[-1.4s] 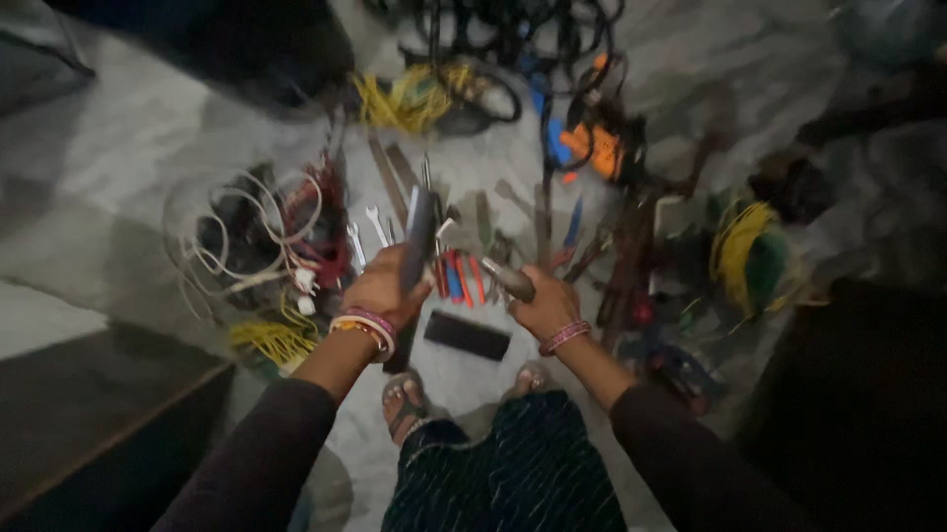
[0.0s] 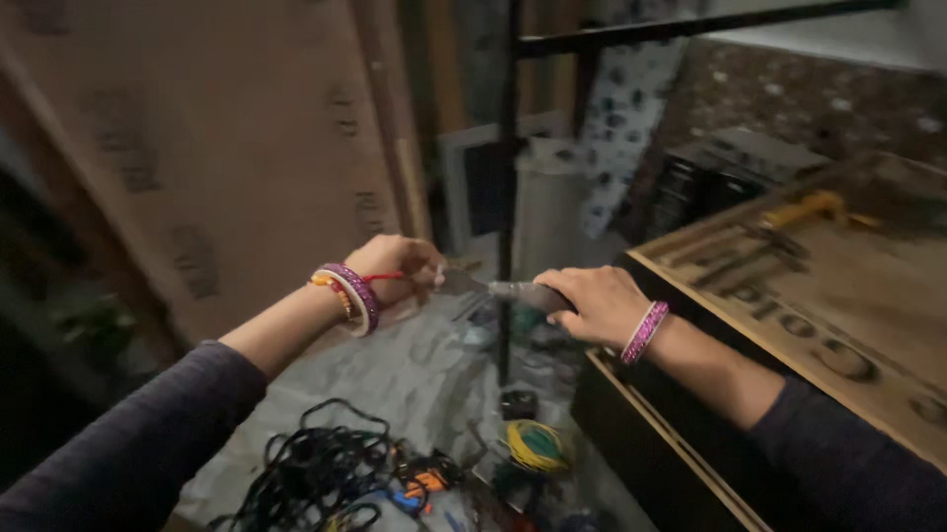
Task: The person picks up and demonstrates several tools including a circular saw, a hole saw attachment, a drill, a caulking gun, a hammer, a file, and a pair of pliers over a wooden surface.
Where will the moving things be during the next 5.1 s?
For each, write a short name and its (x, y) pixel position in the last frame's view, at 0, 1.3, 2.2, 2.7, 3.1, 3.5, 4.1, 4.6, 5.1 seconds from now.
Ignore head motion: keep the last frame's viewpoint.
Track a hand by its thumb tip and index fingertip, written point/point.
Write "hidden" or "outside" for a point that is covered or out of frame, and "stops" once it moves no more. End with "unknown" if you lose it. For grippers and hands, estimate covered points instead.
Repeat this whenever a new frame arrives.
wooden-handled chisel: (513, 293) (798, 292) (760, 298) (784, 278) (784, 278) (784, 278) hidden hidden hidden
left hand: (441, 278)/(437, 274) (715, 295)/(705, 279) (712, 298)/(691, 283) (683, 272)/(675, 247) (577, 260)/(569, 242) (416, 312)/(397, 293) (329, 481)/(307, 468) outside/(331, 530) outside
right hand: (553, 319)/(540, 284) (800, 291)/(781, 296) (753, 291)/(763, 307) (739, 277)/(750, 265) (622, 255)/(618, 250) (476, 295)/(475, 292) (394, 404)/(393, 401) (378, 466)/(369, 462) (385, 527)/(371, 518)

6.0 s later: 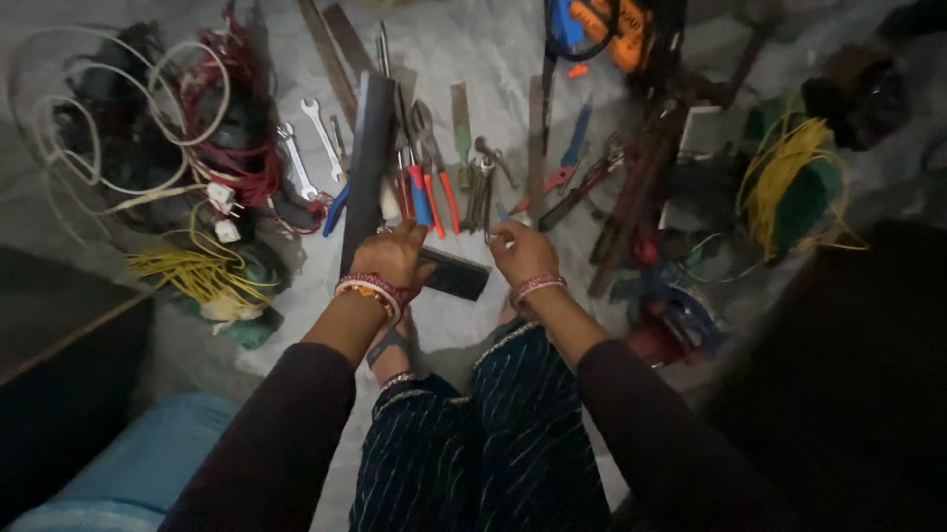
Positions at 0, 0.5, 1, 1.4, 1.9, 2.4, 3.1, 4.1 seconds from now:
long dark ring spanner: (487, 192) (487, 192) (498, 175) (493, 172) (581, 26) hidden hidden hidden
left hand: (431, 271)/(424, 230) (452, 219)/(438, 195) (443, 213)/(429, 196) (434, 221)/(423, 203) (389, 146)/(393, 27) unknown
right hand: (494, 239)/(497, 232) (495, 209)/(508, 196) (496, 208)/(496, 205) (493, 209)/(491, 201) (551, 181)/(553, 163) unknown

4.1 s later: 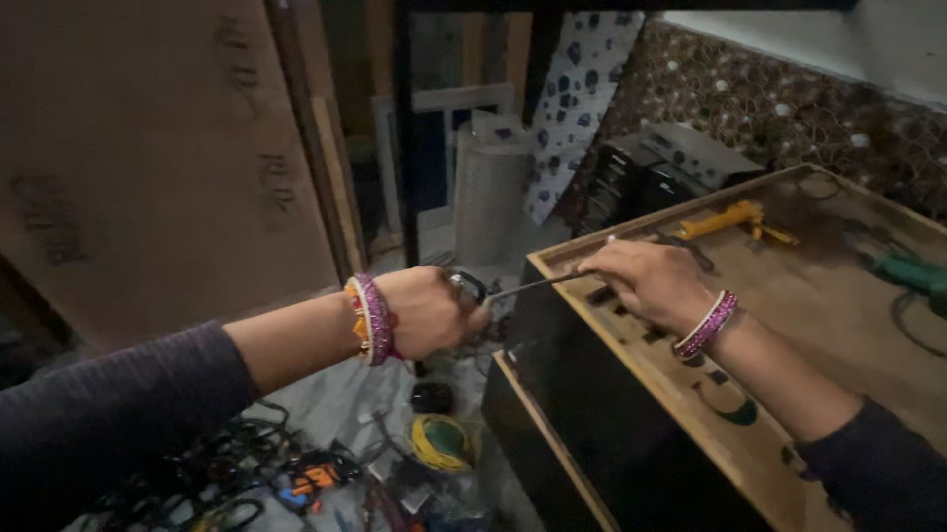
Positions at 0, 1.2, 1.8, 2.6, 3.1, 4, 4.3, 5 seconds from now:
long dark ring spanner: (536, 284) (666, 334) (667, 324) (708, 297) hidden hidden hidden hidden
left hand: (451, 325)/(455, 310) (608, 358)/(600, 337) (613, 353)/(609, 324) (425, 411)/(410, 377) outside outside outside outside
right hand: (607, 277)/(586, 265) (691, 338)/(683, 333) (689, 350)/(677, 324) (483, 363)/(455, 313) (241, 499)/(175, 458) (71, 483)/outside (76, 482)/(3, 451) outside

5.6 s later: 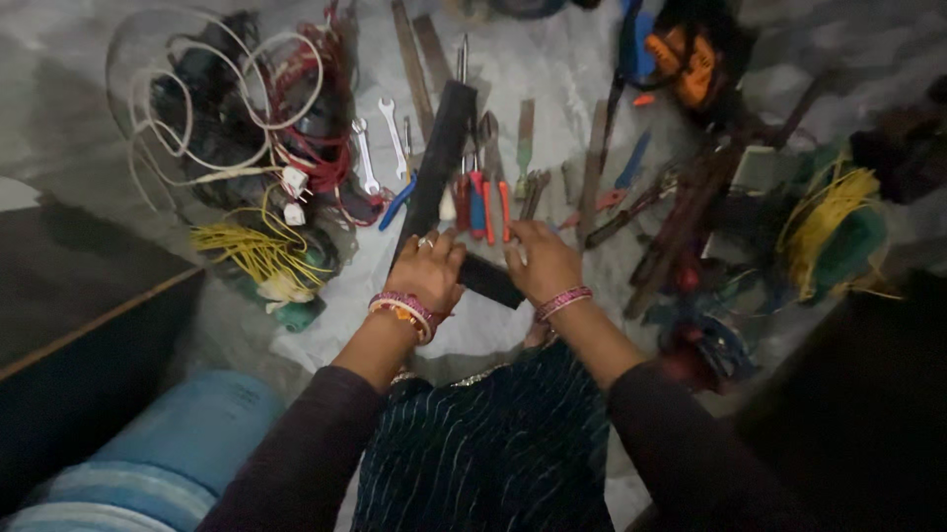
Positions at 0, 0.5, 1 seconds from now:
left hand: (461, 292)/(460, 245) (460, 237)/(457, 197) (457, 222)/(453, 189)
right hand: (509, 249)/(512, 226) (478, 209)/(494, 169) (477, 157)/(500, 137)

